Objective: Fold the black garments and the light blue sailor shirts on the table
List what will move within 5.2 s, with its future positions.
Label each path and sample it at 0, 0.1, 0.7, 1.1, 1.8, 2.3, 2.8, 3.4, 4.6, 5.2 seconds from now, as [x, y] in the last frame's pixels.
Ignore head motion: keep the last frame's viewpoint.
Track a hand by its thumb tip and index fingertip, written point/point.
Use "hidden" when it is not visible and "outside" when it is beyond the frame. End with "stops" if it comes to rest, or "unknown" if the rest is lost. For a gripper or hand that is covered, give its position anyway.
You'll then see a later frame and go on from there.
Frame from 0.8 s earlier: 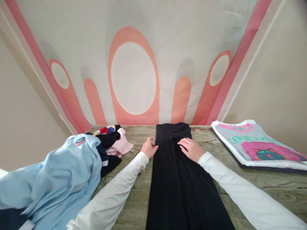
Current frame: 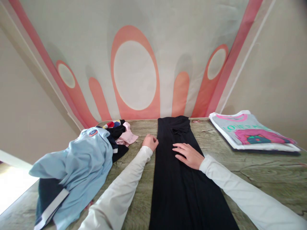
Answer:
left hand: [157, 141]/[156, 141] [156, 141]/[156, 142] [164, 151]/[164, 151] [162, 158]/[163, 157] [158, 176]/[159, 172] [158, 185]/[157, 185] [161, 192]/[163, 188] [159, 159]/[160, 148] [171, 155]/[171, 146] [178, 133]/[179, 134]
right hand: [178, 156]/[173, 151] [178, 156]/[173, 150] [190, 144]/[185, 139] [189, 145]/[184, 142] [192, 147]/[189, 141] [195, 156]/[192, 146] [191, 167]/[183, 162] [175, 178]/[172, 174] [184, 156]/[178, 153] [190, 142]/[186, 136]

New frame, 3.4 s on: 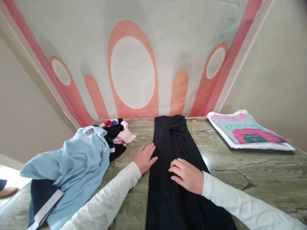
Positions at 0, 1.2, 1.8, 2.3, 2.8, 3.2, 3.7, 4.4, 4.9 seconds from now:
left hand: [157, 158]/[158, 148] [169, 154]/[169, 146] [176, 133]/[177, 134] [181, 143]/[183, 143] [186, 161]/[190, 161] [184, 166]/[191, 166] [186, 181]/[195, 183] [205, 207]/[208, 195] [202, 205]/[203, 183]
right hand: [173, 178]/[169, 174] [182, 156]/[176, 153] [188, 141]/[184, 136] [190, 143]/[187, 137] [190, 149]/[186, 143] [191, 148]/[186, 142] [191, 148]/[186, 142] [191, 147]/[188, 140] [187, 141]/[185, 134]

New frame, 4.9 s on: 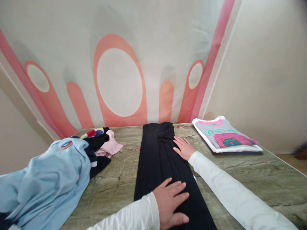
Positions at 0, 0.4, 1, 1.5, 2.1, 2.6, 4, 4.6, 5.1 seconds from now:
black trousers: [163, 167] [163, 165] [164, 174] [164, 169] [163, 163] [162, 162] stops
left hand: [188, 219]/[189, 193] [158, 163]/[155, 153] [154, 207]/[158, 191] [150, 135]/[152, 132] [150, 132]/[149, 132] [146, 130]/[144, 131] [145, 125]/[144, 128] [146, 126]/[142, 128] [145, 129]/[143, 132]
right hand: [175, 149]/[173, 142] [174, 151]/[171, 149] [182, 180]/[179, 174] [179, 131]/[176, 129] [181, 133]/[174, 130] [177, 132]/[173, 129] [147, 130]/[148, 130] [148, 129]/[148, 129] [150, 130]/[148, 128]

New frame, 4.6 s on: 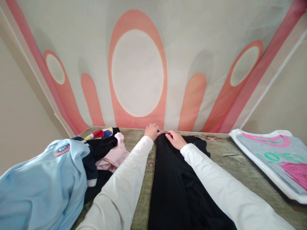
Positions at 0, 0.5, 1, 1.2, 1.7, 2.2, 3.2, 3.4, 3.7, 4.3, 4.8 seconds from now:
black trousers: [186, 185] [188, 186] [190, 186] [193, 186] [195, 186] [205, 189] [204, 193] [201, 195] [201, 194] [202, 199] outside
left hand: [164, 131]/[159, 132] [162, 135]/[160, 138] [160, 133]/[159, 133] [162, 135]/[162, 133] [174, 149]/[170, 139] [191, 163]/[190, 151] [181, 145]/[180, 138] [169, 138]/[169, 134] [167, 137]/[167, 133] [172, 144]/[170, 137] [172, 164]/[168, 151]
right hand: [167, 135]/[167, 135] [169, 137]/[167, 133] [169, 136]/[169, 133] [169, 138]/[168, 134] [199, 135]/[197, 133] [201, 139]/[198, 137] [201, 133]/[199, 132] [197, 136]/[198, 133] [198, 134]/[198, 131] [191, 140]/[190, 138] [196, 149]/[192, 146]

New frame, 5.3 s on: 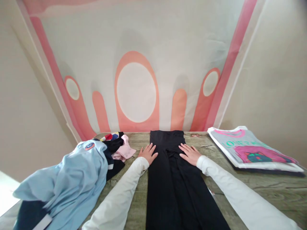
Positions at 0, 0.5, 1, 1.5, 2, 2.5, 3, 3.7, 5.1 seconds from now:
black trousers: [174, 176] [174, 176] [174, 176] [174, 176] [174, 176] [174, 176] [174, 176] [177, 186] [176, 181]
left hand: [157, 154]/[156, 146] [163, 165]/[162, 154] [165, 157]/[165, 149] [161, 224]/[165, 196] outside/[174, 229] outside/[162, 225] outside outside unknown
right hand: [180, 155]/[179, 147] [182, 159]/[178, 151] [182, 151]/[179, 144] [202, 215]/[191, 189] [202, 225]/[189, 200] [203, 225]/[192, 200] [202, 205]/[194, 199] [174, 168]/[172, 165] [171, 172]/[168, 173]

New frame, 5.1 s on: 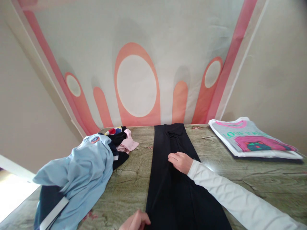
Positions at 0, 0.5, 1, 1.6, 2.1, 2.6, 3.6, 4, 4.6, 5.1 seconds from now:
black trousers: [177, 168] [176, 167] [172, 168] [170, 174] [167, 177] [161, 168] [161, 168] [163, 171] [163, 167] [162, 166]
right hand: [172, 161]/[170, 162] [173, 157]/[170, 154] [189, 147]/[187, 147] [191, 127]/[192, 126] [186, 122]/[187, 123] [184, 124]/[185, 122] [187, 125]/[184, 120] [177, 129]/[177, 129] [170, 135]/[170, 136] [169, 133]/[169, 133]

